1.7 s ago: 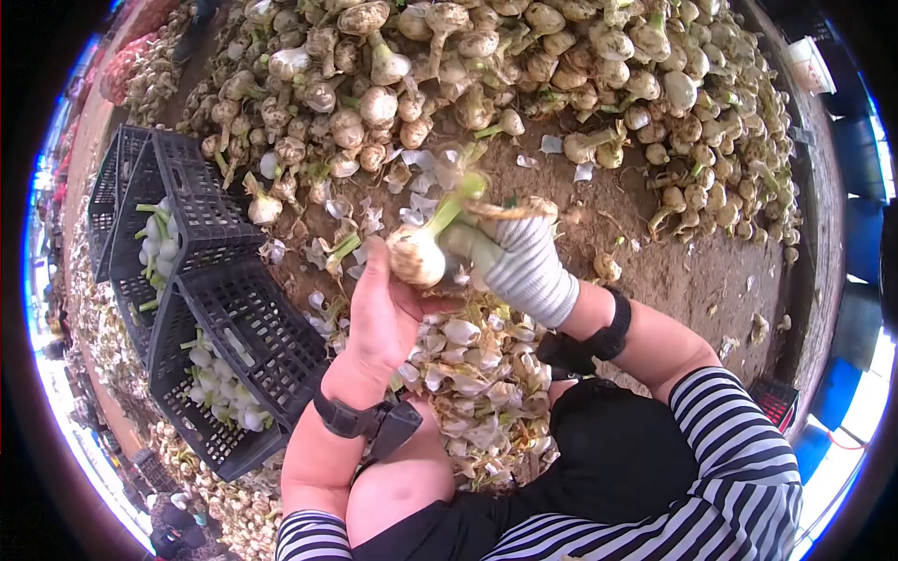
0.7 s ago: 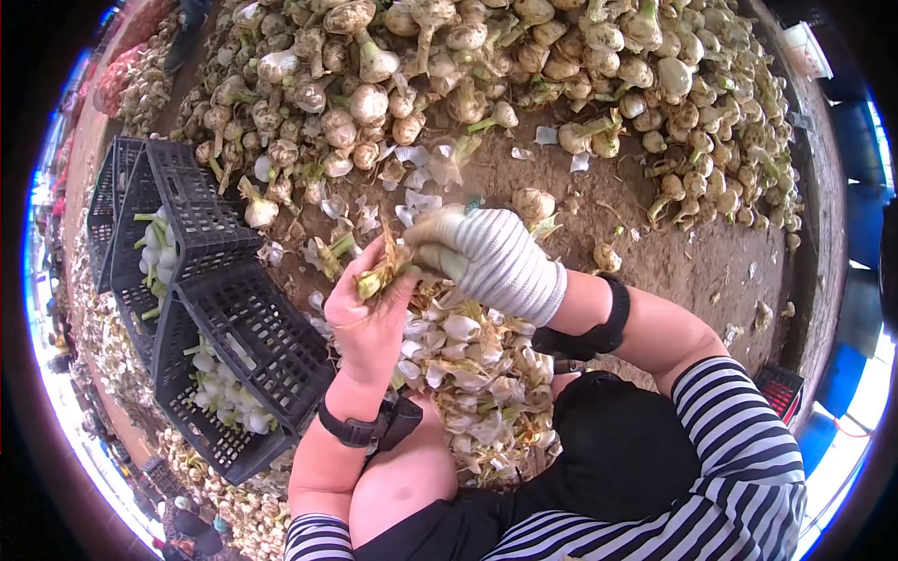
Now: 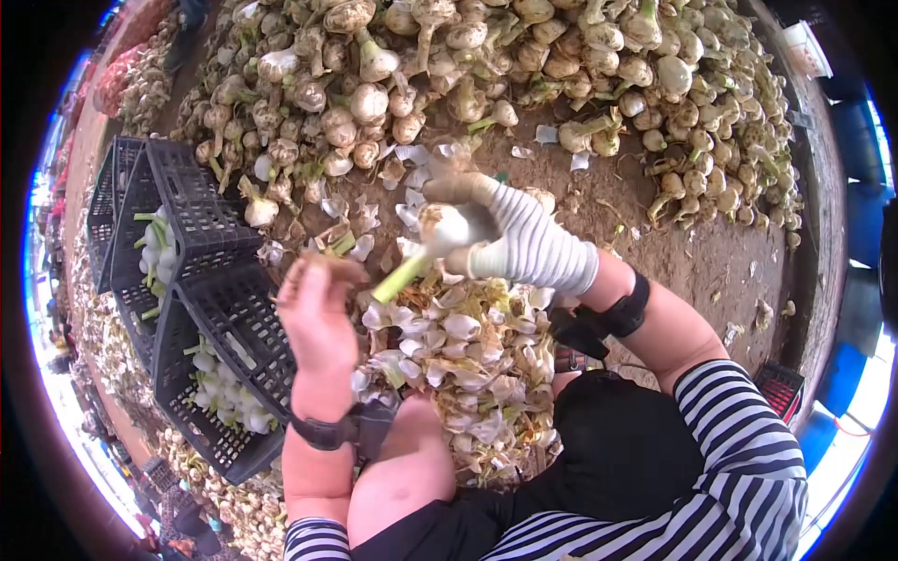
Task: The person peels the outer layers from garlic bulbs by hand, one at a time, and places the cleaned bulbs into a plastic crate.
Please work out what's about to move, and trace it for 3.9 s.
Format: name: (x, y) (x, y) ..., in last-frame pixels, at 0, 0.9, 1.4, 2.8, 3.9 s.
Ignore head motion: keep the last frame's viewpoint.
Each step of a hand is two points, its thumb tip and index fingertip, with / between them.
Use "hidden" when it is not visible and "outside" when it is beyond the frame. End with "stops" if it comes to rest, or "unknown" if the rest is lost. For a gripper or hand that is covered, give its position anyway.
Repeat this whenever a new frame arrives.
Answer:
garlic bulb with green stem: (449, 230) (437, 259) (426, 267) hidden hidden
large garlic bulb with green stem: (537, 202) (537, 202) hidden (411, 280) (414, 276)
small knife with teal handle: hidden (489, 197) hidden (519, 194) (471, 235)
left hand: (343, 266)/(337, 250) (420, 274)/(436, 272) (423, 293)/(417, 269) (432, 307)/(412, 253) (404, 265)/(420, 251)
right hand: (444, 264)/(427, 200) (445, 290)/(415, 196) (475, 163)/(468, 145) (467, 239)/(435, 187) (452, 265)/(410, 232)

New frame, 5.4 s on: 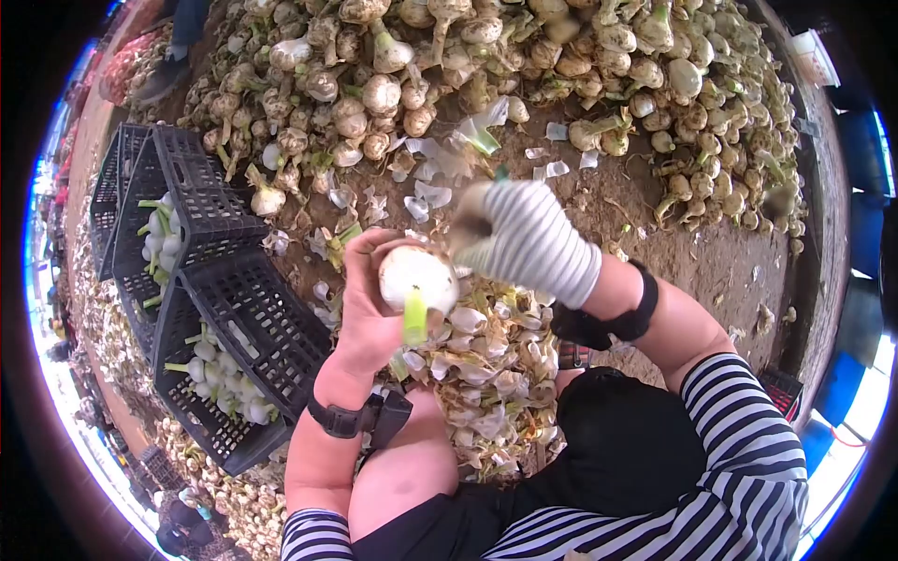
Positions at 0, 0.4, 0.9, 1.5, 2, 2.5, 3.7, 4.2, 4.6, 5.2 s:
large garlic bulb with green stem: (417, 279) (415, 281) (410, 277) (391, 252) (385, 248) (132, 253) hidden hidden hidden hidden
garlic bulb with green stem: (585, 133) (585, 133) (585, 133) (585, 133) (585, 133) hidden (442, 273) (449, 257) (451, 234) (450, 219)
small knife with teal handle: hidden (495, 183) (495, 195) (494, 208) (488, 191) hidden (505, 243) (506, 218) hidden hidden
left hand: (445, 310)/(393, 232) (438, 309)/(396, 237) (396, 281)/(391, 213) (352, 257)/(364, 203) (341, 255)/(376, 219) (188, 269)/(209, 220) (463, 303)/(444, 235) (425, 232)/(457, 235) (477, 250)/(432, 207) (442, 248)/(421, 203)
right hand: (455, 248)/(462, 237) (443, 258)/(458, 244) (452, 234)/(448, 214) (517, 150)/(497, 145) (490, 154)/(482, 145) (593, 121)/(608, 104) (475, 278)/(433, 242) (477, 246)/(445, 207) (466, 213)/(444, 207) (486, 214)/(469, 212)

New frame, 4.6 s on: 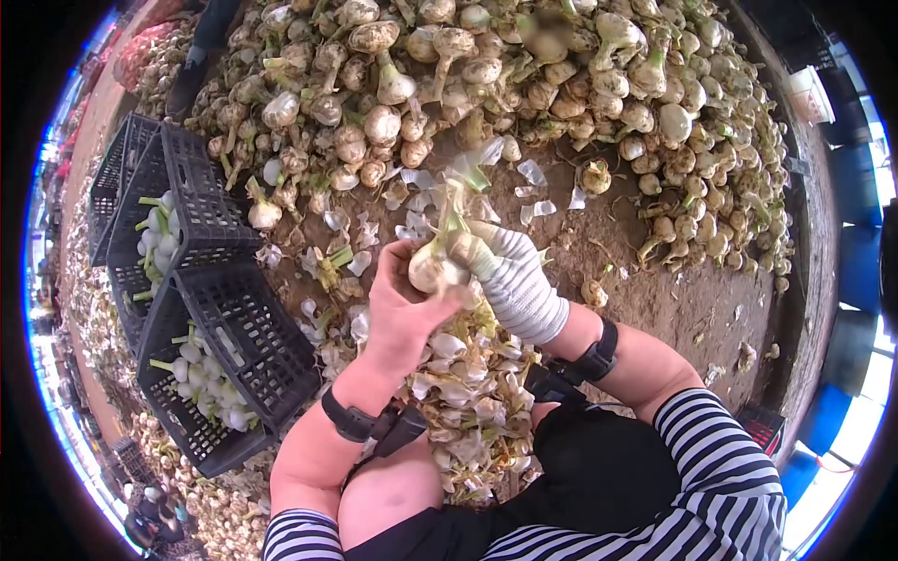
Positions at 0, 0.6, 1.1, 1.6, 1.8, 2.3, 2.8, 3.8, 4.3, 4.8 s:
garlic bulb with green stem: (436, 268) (437, 253) (371, 248) (391, 261) (278, 272) hidden hidden hidden hidden hidden
garlic bulb with green stem: (593, 177) (593, 177) (593, 177) (593, 177) (593, 177) (446, 286) (420, 300) (404, 275) (417, 304) (408, 286)
left hand: (458, 285)/(420, 241) (426, 280)/(410, 237) (334, 261)/(344, 247) (359, 273)/(378, 252) (253, 294)/(267, 260) (447, 314)/(424, 240) (444, 321)/(418, 271) (425, 286)/(403, 257) (369, 288)/(425, 266) (365, 261)/(420, 257)
right hand: (451, 250)/(431, 242) (468, 252)/(454, 249) (538, 170)/(532, 158) (458, 211)/(445, 199) (471, 267)/(465, 245) (483, 259)/(480, 243) (453, 272)/(435, 220) (440, 255)/(451, 210) (448, 303)/(437, 299) (445, 274)/(435, 259)

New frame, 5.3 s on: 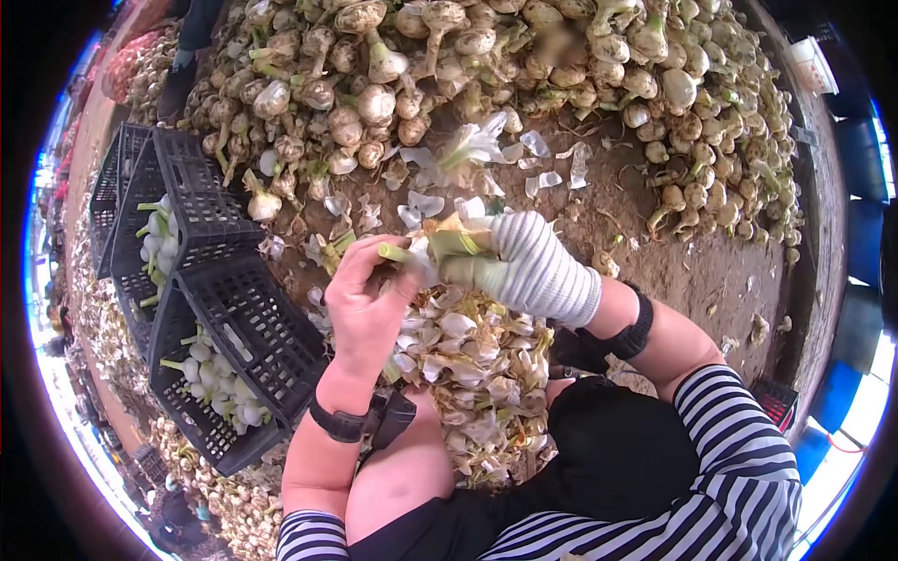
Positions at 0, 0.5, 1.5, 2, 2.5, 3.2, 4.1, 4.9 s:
garlic bulb with green stem: (425, 264) (413, 244) (412, 258) (424, 267) (438, 270) (380, 264) hidden hidden
small garlic bulb with green stem: hidden hidden hidden hidden hidden hidden (506, 113) (433, 258)
small knife with teal handle: hidden (500, 215) (532, 158) (507, 166) (524, 161) (546, 156) hidden hidden
left hand: (411, 269)/(400, 248) (404, 276)/(402, 258) (404, 287)/(398, 271) (411, 293)/(416, 282) (413, 296)/(413, 283) (336, 274)/(341, 258) (353, 279)/(335, 250) (448, 278)/(423, 225)
right hand: (447, 270)/(436, 247) (441, 259)/(456, 247) (464, 202)/(472, 184) (455, 221)/(467, 208) (453, 213)/(468, 206) (487, 187)/(485, 180) (465, 349)/(461, 336) (468, 187)/(457, 136)

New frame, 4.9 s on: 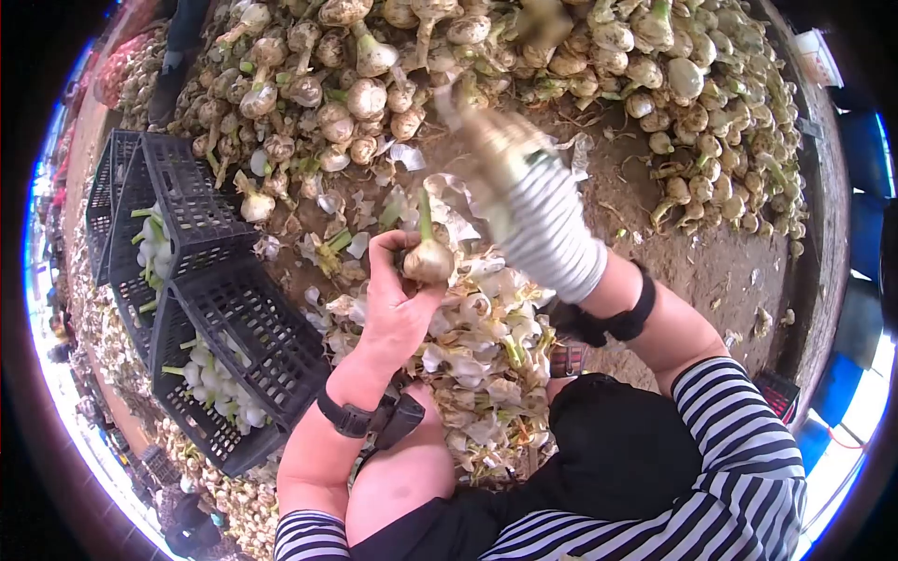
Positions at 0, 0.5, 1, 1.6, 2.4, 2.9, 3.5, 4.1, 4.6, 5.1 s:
small garlic bulb with green stem: (428, 261) (439, 288) (430, 290) (434, 261) (444, 268) (435, 264) (444, 281) (442, 305) (453, 284) (449, 271)
small knife with teal handle: hidden hidden (496, 255) hidden hidden hidden hidden (486, 239) hidden hidden
left hand: (443, 284)/(415, 228) (454, 313)/(445, 252) (443, 314)/(444, 247) (439, 278)/(424, 240) (461, 291)/(435, 238) (451, 302)/(435, 239) (432, 295)/(450, 244) (416, 283)/(454, 250) (449, 293)/(448, 264) (453, 302)/(447, 242)
right hand: (461, 189)/(447, 136) (452, 262)/(430, 201) (471, 287)/(418, 263) (481, 221)/(475, 176) (460, 247)/(462, 251) (466, 259)/(462, 273) (473, 288)/(461, 284) (465, 347)/(447, 325) (473, 282)/(461, 254) (478, 267)/(467, 257)

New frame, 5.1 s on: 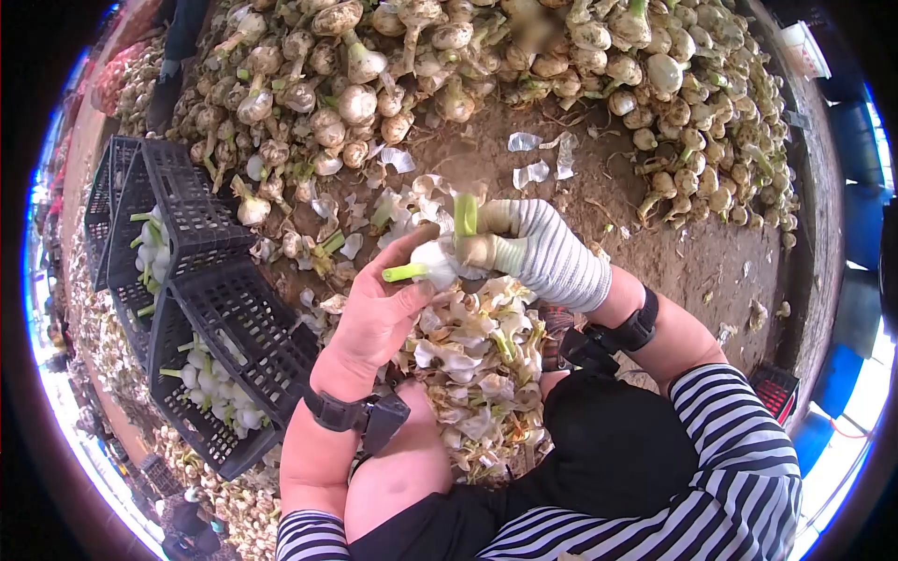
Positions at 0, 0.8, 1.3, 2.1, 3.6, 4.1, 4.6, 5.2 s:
small garlic bulb with green stem: (436, 264) (374, 239) (360, 243) (352, 234) hidden hidden hidden hidden
small dirty garlic bulb: hidden hidden hidden hidden (313, 252) (392, 283) (406, 280) (404, 268)
small knife with teal handle: hidden hidden (423, 288) (427, 177) hidden hidden (454, 249) (455, 168)
left hand: (439, 289)/(433, 234) (341, 239)/(358, 222) (334, 249)/(353, 239) (325, 248)/(340, 239) (301, 260)/(302, 235) (402, 315)/(387, 249) (431, 295)/(416, 240) (427, 280)/(394, 244)
right hand: (460, 252)/(451, 245) (502, 183)/(495, 166) (395, 341)/(399, 322) (370, 234)/(368, 218) (448, 345)/(445, 325) (430, 243)/(403, 192) (435, 278)/(396, 246) (441, 238)/(440, 244)

